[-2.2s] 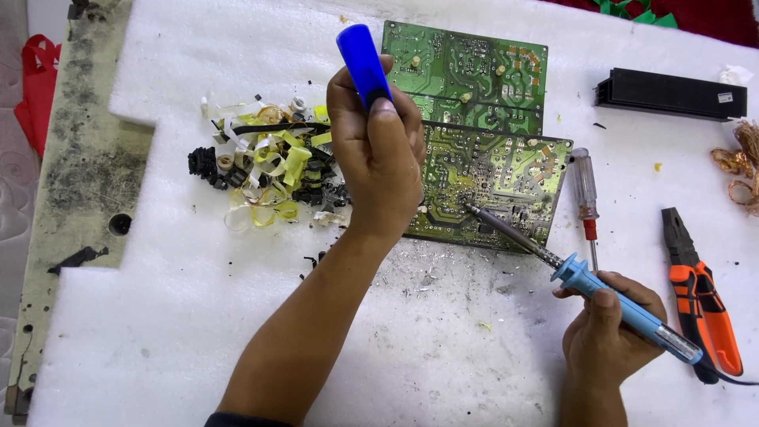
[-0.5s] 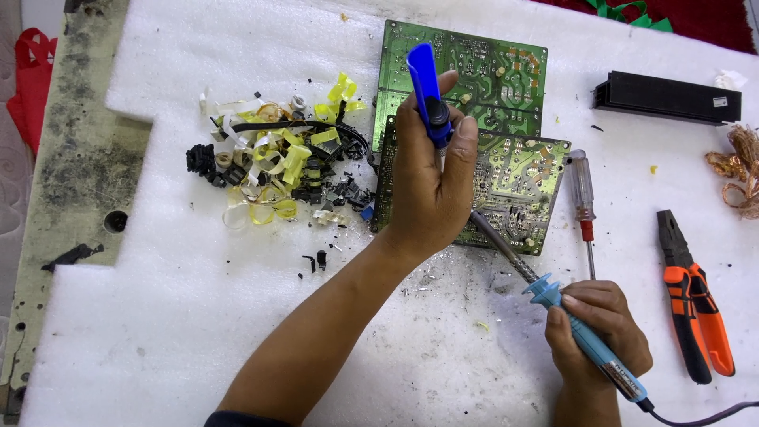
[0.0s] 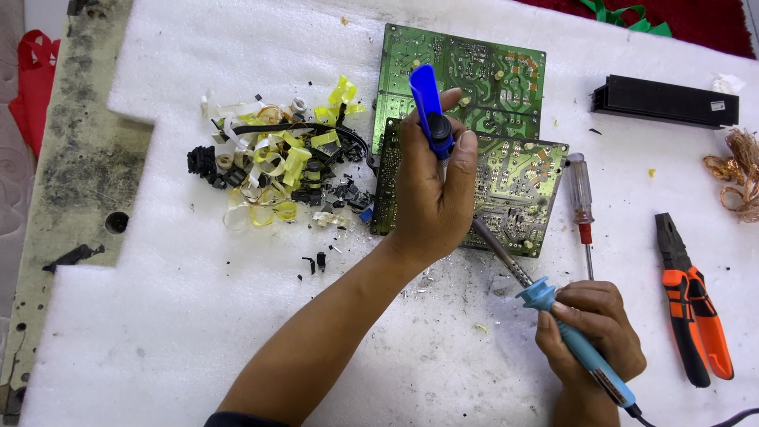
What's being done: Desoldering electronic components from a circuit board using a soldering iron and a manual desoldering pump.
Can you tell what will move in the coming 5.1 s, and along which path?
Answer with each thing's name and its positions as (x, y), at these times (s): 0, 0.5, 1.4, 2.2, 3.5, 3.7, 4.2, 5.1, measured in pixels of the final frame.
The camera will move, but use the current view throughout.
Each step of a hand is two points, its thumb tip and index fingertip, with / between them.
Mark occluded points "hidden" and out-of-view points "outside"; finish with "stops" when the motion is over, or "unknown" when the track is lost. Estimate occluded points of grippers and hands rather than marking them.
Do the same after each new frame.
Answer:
blue and silver desoldering pump: (442, 142) (453, 154) (367, 130) (375, 109) (383, 113) stops
light blue soldering iron: (540, 295) (590, 280) (633, 283) (693, 250) (584, 173) stops
left hand: (467, 140)/(458, 100) (476, 155)/(473, 116) (319, 93)/(390, 155) (399, 100)/(389, 69) (411, 104)/(405, 77) stops
right hand: (537, 308)/(557, 309) (621, 292)/(618, 290) (673, 303)/(659, 294) (757, 278)/(719, 256) (636, 161)/(610, 166) (633, 159)/(607, 164) (631, 155)/(606, 161) (630, 151)/(608, 158)

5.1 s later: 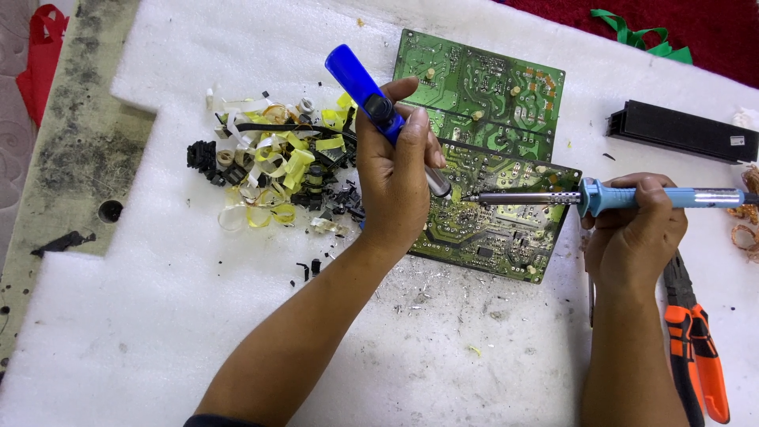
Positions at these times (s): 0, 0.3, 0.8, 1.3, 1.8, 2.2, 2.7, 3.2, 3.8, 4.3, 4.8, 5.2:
blue and silver desoldering pump: (391, 125) (391, 125) (403, 134) (410, 141) (413, 144) (426, 151) (423, 147) (376, 125) (396, 128) (402, 131) (406, 134) (412, 137)
light blue soldering iron: (591, 198) (591, 198) (592, 196) (594, 202) (594, 210) (597, 205) (659, 196) (606, 207) (598, 205) stops
left hand: (419, 119)/(415, 87) (419, 119)/(416, 89) (430, 128)/(427, 97) (437, 135)/(434, 103) (440, 138)/(437, 105) (453, 152)/(452, 117) (429, 159)/(460, 157) (382, 113)/(397, 96) (409, 123)/(421, 102) (422, 130)/(426, 105) (427, 133)/(430, 105) (436, 140)/(436, 110)
right hand: (644, 182)/(620, 188) (642, 181)/(622, 187) (636, 177)/(619, 183) (632, 192)/(622, 189) (632, 208)/(622, 199) (642, 198)/(627, 192) (728, 181)/(689, 191) (669, 191)/(635, 200) (660, 189)/(629, 198) (656, 189)/(626, 197) (651, 186)/(624, 197) (642, 182)/(622, 193)

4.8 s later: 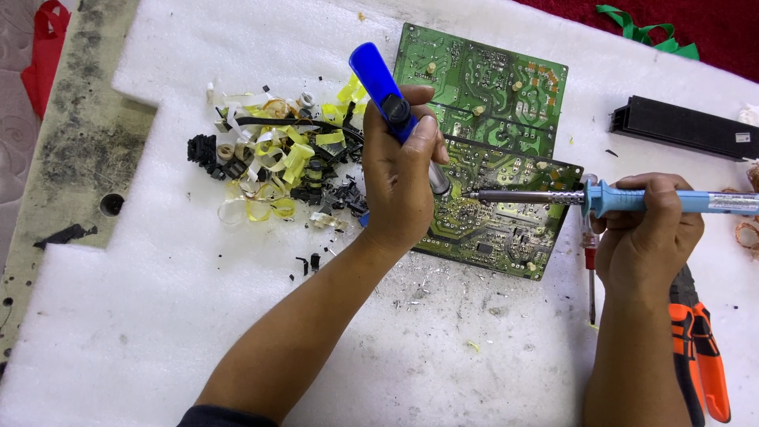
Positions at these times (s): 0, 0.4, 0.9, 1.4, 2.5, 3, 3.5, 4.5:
blue and silver desoldering pump: (404, 126) (410, 129) (416, 134) (419, 136) (379, 144) (373, 116) (406, 125) (416, 132)
light blue soldering iron: (595, 199) (597, 196) (596, 192) (596, 189) (612, 193) (596, 194) stops
left hand: (425, 125)/(429, 97) (434, 132)/(435, 102) (443, 139)/(440, 106) (446, 142)/(441, 106) (336, 114)/(404, 165) (374, 100)/(391, 84) (431, 128)/(428, 93) (442, 137)/(439, 98)
right hand: (654, 181)/(626, 192) (644, 177)/(624, 189) (639, 172)/(622, 180) (635, 173)/(625, 176) (674, 175)/(643, 183) (654, 175)/(627, 184) stops

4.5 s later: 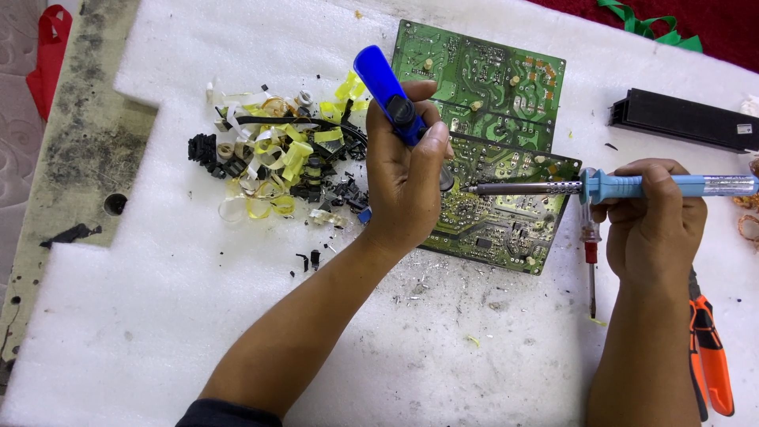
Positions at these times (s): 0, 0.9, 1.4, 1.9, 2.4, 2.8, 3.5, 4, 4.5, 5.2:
blue and silver desoldering pump: (410, 127) (418, 134) (419, 136) (433, 143) (390, 142) (373, 111) (392, 121) (410, 111) (411, 120) (419, 127)
light blue soldering iron: (593, 187) (594, 197) (593, 201) (611, 198) (613, 193) (594, 202) (585, 202) (584, 202) (576, 218) (582, 207)
left hand: (436, 132)/(432, 93) (446, 139)/(437, 99) (448, 141)/(439, 99) (462, 149)/(457, 111) (379, 120)/(425, 153) (380, 99)/(388, 80) (411, 114)/(415, 89) (437, 106)/(428, 61) (442, 119)/(428, 74) (451, 129)/(438, 83)
right hand: (651, 168)/(624, 179) (638, 180)/(628, 184) (632, 196)/(625, 186) (661, 188)/(646, 189) (675, 176)/(648, 184) (651, 187)/(628, 193) (643, 186)/(620, 191) (634, 188)/(620, 190) (615, 217)/(612, 211) (622, 198)/(614, 198)

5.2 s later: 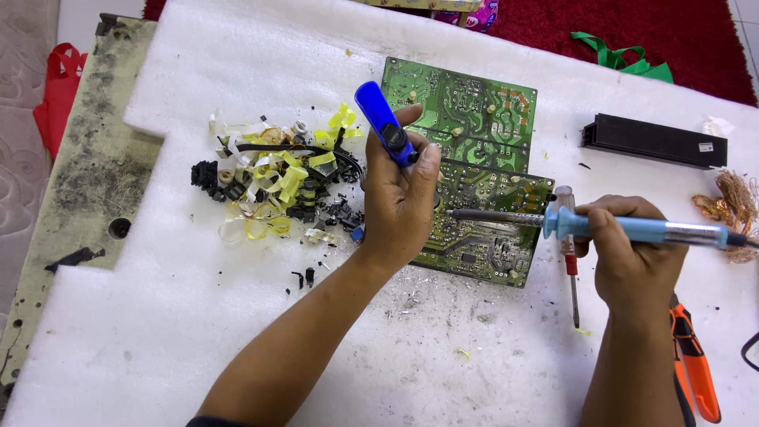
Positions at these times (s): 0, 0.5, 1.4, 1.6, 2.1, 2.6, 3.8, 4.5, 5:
blue and silver desoldering pump: (403, 152) (427, 174) (373, 144) (372, 150) (392, 153) (396, 163) (409, 161) (367, 147) (383, 151)
light blue soldering iron: (557, 222) (613, 203) (570, 215) (569, 215) (569, 211) (565, 222) (598, 204) (567, 212) (566, 215)
left hand: (432, 153)/(419, 114) (451, 176)/(453, 148) (378, 134)/(391, 123) (369, 135)/(389, 129) (405, 156)/(414, 131) (412, 167)/(407, 130) (432, 170)/(442, 148) (365, 134)/(384, 136) (388, 146)/(402, 136)
right hand: (592, 212)/(586, 212) (670, 187)/(640, 199) (618, 197)/(598, 205) (616, 196)/(596, 204) (615, 194)/(597, 202) (614, 203)/(589, 211) (650, 188)/(622, 199) (611, 193)/(590, 204) (603, 200)/(589, 203)

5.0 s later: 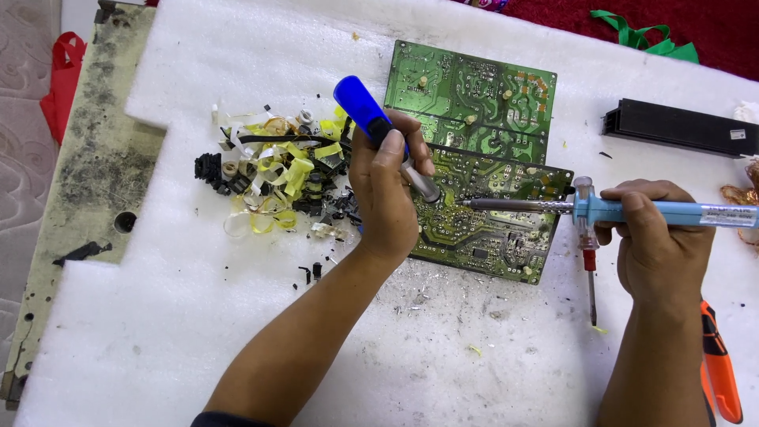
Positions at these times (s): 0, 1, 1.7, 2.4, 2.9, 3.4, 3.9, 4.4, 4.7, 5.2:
blue and silver desoldering pump: (391, 144) (409, 152) (407, 142) (355, 124) (382, 116) (373, 107) (376, 122) (393, 129) stops
light blue soldering iron: (586, 209) (584, 218) (651, 194) (618, 186) (690, 188) (651, 194) (629, 190) (619, 198) (610, 198) (603, 199)
left hand: (398, 137)/(413, 127) (433, 157)/(428, 127) (426, 149)/(443, 138) (356, 114)/(364, 97) (406, 116)/(393, 75) (390, 101)/(379, 59) (397, 116)/(391, 76) (416, 126)/(413, 89) (418, 131)/(419, 93) (419, 131)/(419, 93)
right hand: (628, 194)/(612, 196) (611, 220)/(599, 211) (708, 179)/(684, 195) (677, 174)/(648, 182) outside/(721, 186) (710, 179)/(679, 184) (681, 183)/(657, 190) (682, 190)/(643, 196) (662, 196)/(635, 197) (655, 192)/(630, 196)

